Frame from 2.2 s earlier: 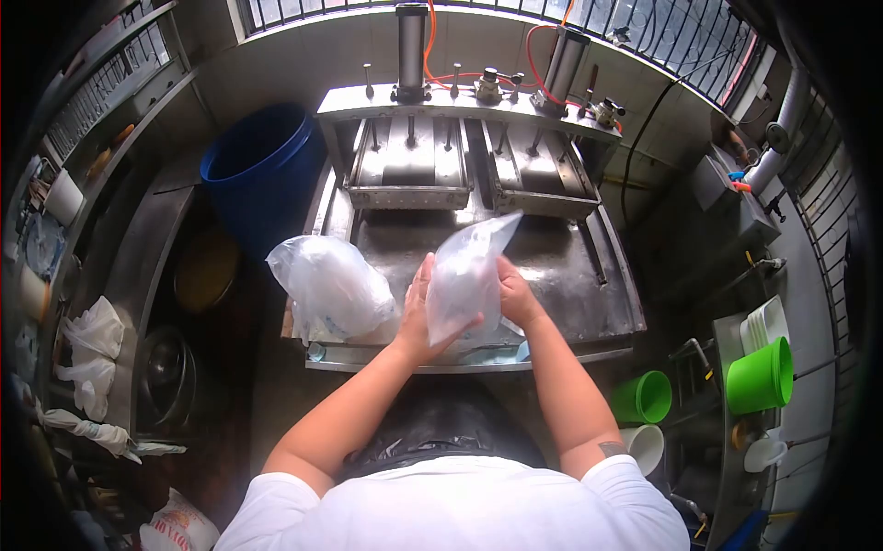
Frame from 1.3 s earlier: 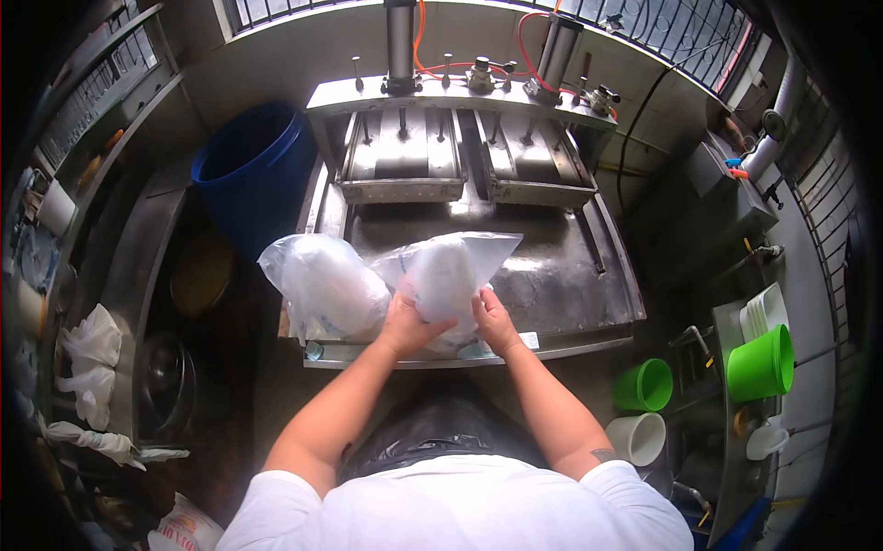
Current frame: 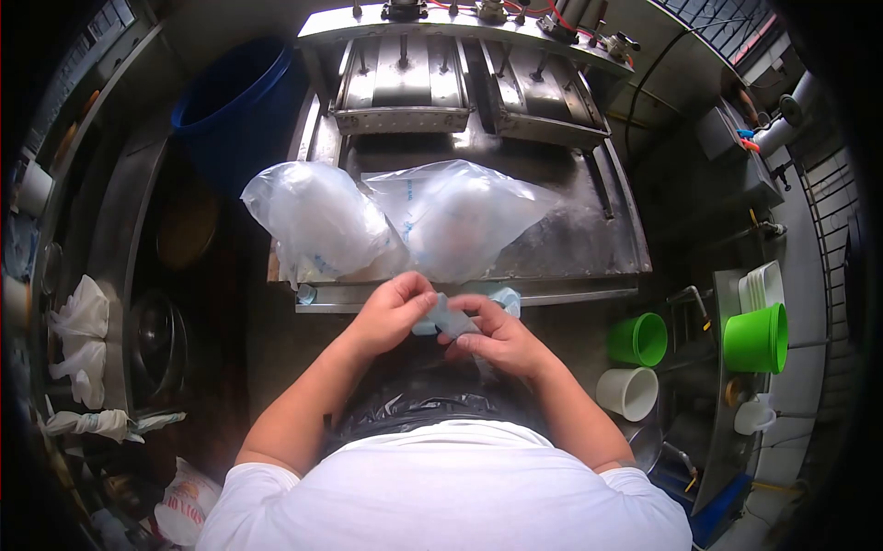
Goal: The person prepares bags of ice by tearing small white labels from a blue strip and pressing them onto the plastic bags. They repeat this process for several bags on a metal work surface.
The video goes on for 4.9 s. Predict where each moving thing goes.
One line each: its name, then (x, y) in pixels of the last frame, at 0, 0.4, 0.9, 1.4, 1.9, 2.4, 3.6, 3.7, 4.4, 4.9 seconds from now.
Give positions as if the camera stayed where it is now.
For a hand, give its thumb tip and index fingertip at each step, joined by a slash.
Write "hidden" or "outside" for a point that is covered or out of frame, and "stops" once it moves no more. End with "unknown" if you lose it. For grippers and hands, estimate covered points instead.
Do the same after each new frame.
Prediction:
blue label strip: (455, 317) (432, 307) (463, 298) (466, 301) (481, 344) hidden (457, 334) (460, 330) (465, 303) (464, 306)
small white label: hidden (434, 309) (449, 300) (422, 283) (461, 278) (459, 297) (458, 289) (460, 284) (469, 230) (468, 227)
left hand: (435, 296)/(434, 300) (406, 273)/(403, 276) (445, 310)/(443, 300) (416, 279)/(415, 275) (452, 301)/(454, 281) (438, 278)/(452, 292) (437, 268)/(438, 264) (452, 278)/(452, 275) (452, 216)/(449, 220) (451, 210)/(447, 215)
right hand: (462, 336)/(450, 315) (453, 330)/(448, 330) (456, 312)/(452, 305) (468, 307)/(461, 295) (469, 302)/(455, 263) (468, 314)/(447, 275) (467, 291)/(463, 290) (470, 289)/(465, 287) (476, 254)/(475, 234) (481, 257)/(483, 239)

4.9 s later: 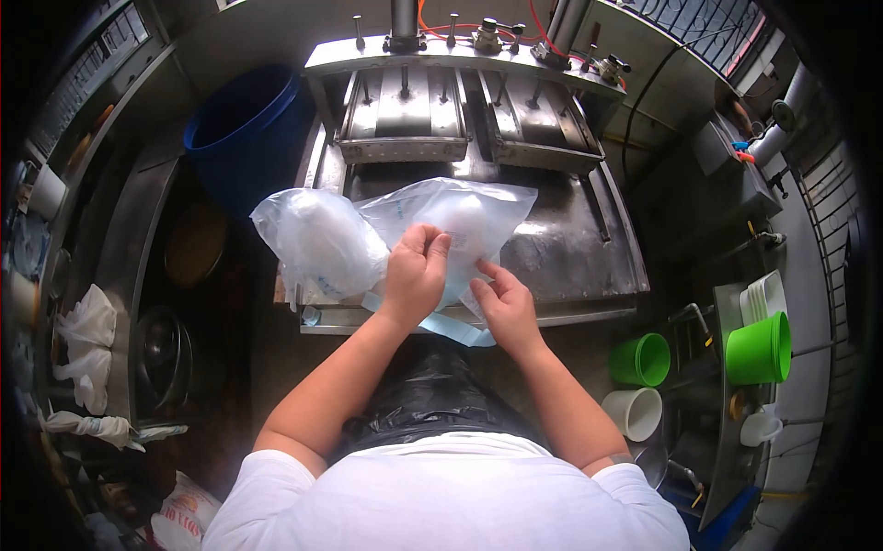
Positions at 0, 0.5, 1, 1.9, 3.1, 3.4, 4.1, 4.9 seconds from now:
blue label strip: (458, 325) (462, 312) (462, 312) (462, 312) (455, 352) (449, 344) (447, 331) (442, 340)
small white label: (461, 251) (464, 253) hidden hidden (442, 232) stops
small white label: hidden hidden hidden hidden (437, 339) (439, 315) (415, 306) (460, 290)
left hand: (444, 235)/(442, 239) (458, 239)/(446, 244) (444, 235)/(425, 242) (457, 292)/(445, 244) (435, 328)/(431, 319) (436, 329)/(430, 317) (408, 304)/(407, 303) (281, 235)/(253, 222)
right hand: (474, 279)/(476, 263) (475, 253)/(502, 234) (475, 252)/(481, 248) (455, 293)/(451, 248) (452, 343)/(451, 339) (447, 328)/(445, 324) (459, 327)/(451, 311) (449, 326)/(450, 297)

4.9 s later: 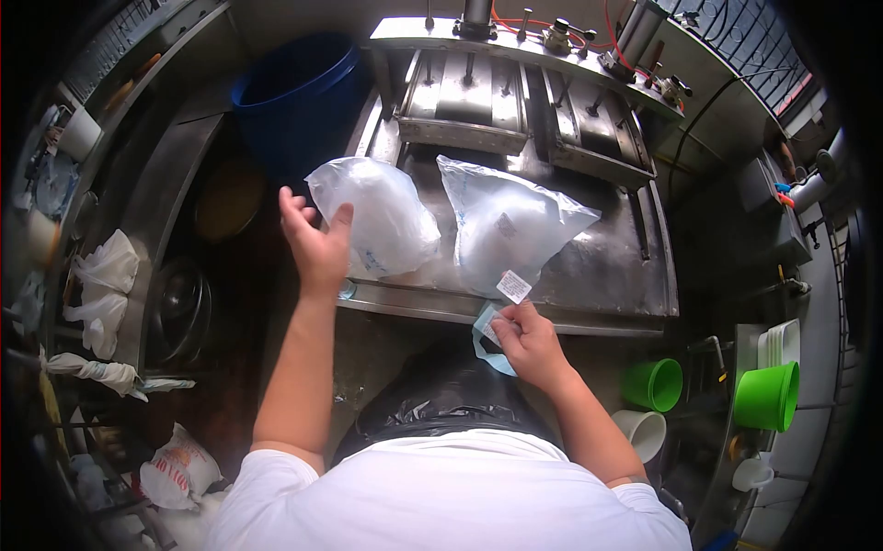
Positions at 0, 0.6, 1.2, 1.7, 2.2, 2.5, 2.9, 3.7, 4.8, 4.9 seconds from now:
clear plastic bag: (375, 215) (376, 173) (516, 376) (541, 303) (490, 251) (483, 257) (507, 248) stops
blue label strip: (488, 335) (482, 321) hidden hidden (593, 305) (593, 305) (593, 305) (548, 398) outside outside
small white label: (513, 287) (525, 259) (591, 265) (650, 228) (561, 232) (559, 230) (556, 227) (610, 375) outside outside
left hand: (339, 203)/(309, 185) (284, 145)/(302, 175) (428, 230)/(442, 221) (506, 208)/(509, 222) (476, 226)/(471, 230) (454, 243)/(458, 239) (518, 295)/(498, 244) (468, 303)/(454, 287) (673, 502)/(673, 497) (685, 505)/(684, 500)
right hand: (497, 321)/(502, 292) (489, 301)/(504, 260) (550, 330)/(575, 245) (606, 260)/(626, 213) (530, 234)/(552, 232) (540, 244)/(567, 237) (537, 240)/(544, 229) (582, 382)/(601, 367) outside outside

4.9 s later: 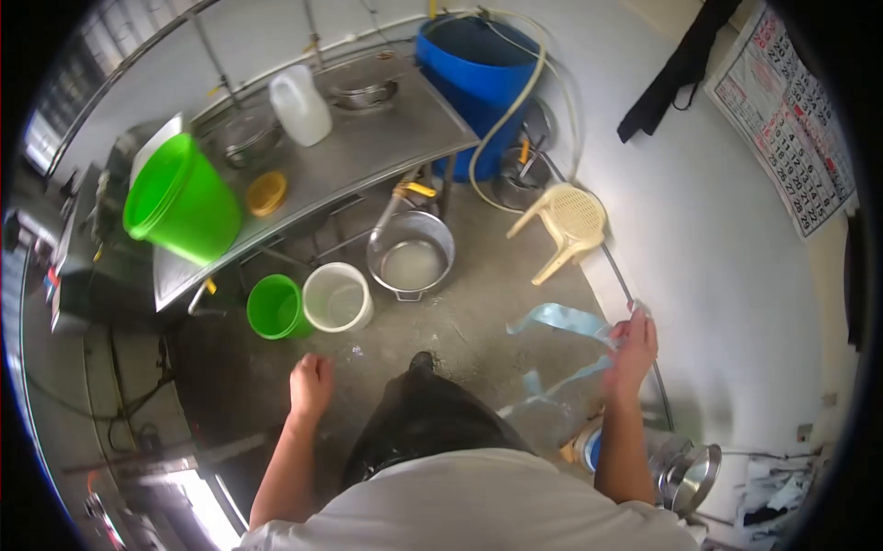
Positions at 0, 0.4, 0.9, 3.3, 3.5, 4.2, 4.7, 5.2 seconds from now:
blue label strip: (568, 331) (658, 240) (681, 148) hidden hidden (631, 260) (556, 513) outside
small white label: (639, 307) (697, 216) (712, 147) hidden hidden (635, 298) (555, 533) outside
left hand: (330, 357)/(325, 358) (465, 120)/(459, 115) (525, 41)/(518, 40) unknown
right hand: (642, 308)/(628, 303) (695, 213)/(688, 211) (706, 145)/(704, 145) unknown

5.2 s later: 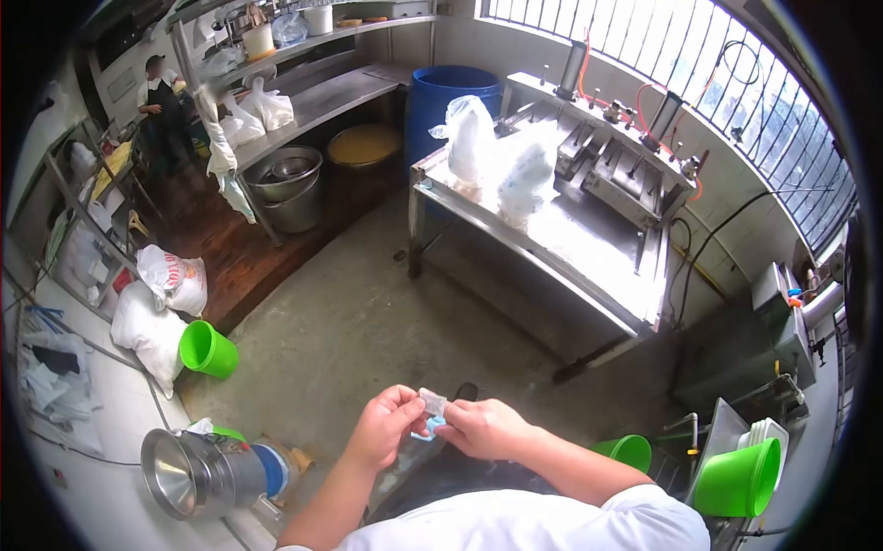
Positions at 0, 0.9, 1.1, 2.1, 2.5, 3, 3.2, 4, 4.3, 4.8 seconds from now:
clear plastic bag: (527, 176) (527, 176) (527, 176) (528, 155) (526, 156) (521, 167) (523, 165) (537, 174) (542, 166) (543, 158)
blue label strip: (430, 428) (518, 211) (525, 189) (548, 180) (556, 176) (544, 212) (546, 222) (547, 215) (547, 212) (533, 213)
small white label: (432, 402) (500, 196) (502, 181) hidden hidden hidden hidden hidden hidden (545, 144)
left hand: (418, 396)/(420, 400) (493, 187)/(490, 186) (495, 166)/(494, 168) (535, 143)/(532, 143) (527, 141)/(522, 140) (523, 158)/(515, 153) (533, 157)/(519, 151) (533, 185)/(535, 159) (535, 182)/(534, 159) (517, 196)/(517, 198)
right hand: (442, 431)/(430, 393) (507, 193)/(508, 194) (507, 180)/(509, 181) (539, 144)/(555, 138) (535, 147)/(545, 141) (539, 185)/(553, 181) (536, 193)/(547, 191) (534, 191)/(540, 184) (538, 186)/(543, 182) (522, 201)/(522, 206)

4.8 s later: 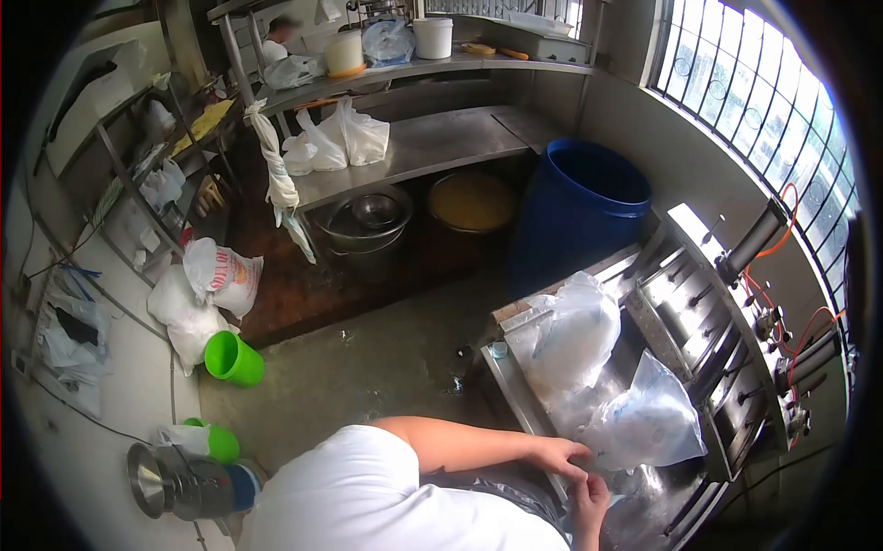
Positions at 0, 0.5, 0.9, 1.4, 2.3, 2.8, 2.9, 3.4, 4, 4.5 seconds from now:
clear plastic bag: (574, 333) (574, 333) (574, 333) (574, 333) (574, 333) (574, 333) (574, 333) (607, 314) (592, 439) (591, 486)
blue label strip: (585, 499) (560, 484) (549, 462) (577, 439) (574, 446) (583, 433) (582, 432) (560, 468) hidden hidden
left hand: (580, 475)/(586, 456) (560, 463)/(556, 458) (561, 440)/(561, 427) (546, 517)/(548, 514) (542, 514)/(551, 503) (559, 388)/(557, 382) (573, 351)/(568, 337) (600, 270)/(593, 269) (556, 460)/(568, 458) (587, 422)/(595, 448)
right hand: (586, 473)/(582, 477) (571, 466)/(573, 459) (558, 471)/(559, 472) (587, 447)/(584, 449) (574, 452)/(571, 451) (582, 448)/(578, 446) (582, 449)/(577, 447) (585, 467)/(581, 450) (608, 412)/(598, 399) (587, 476)/(581, 464)

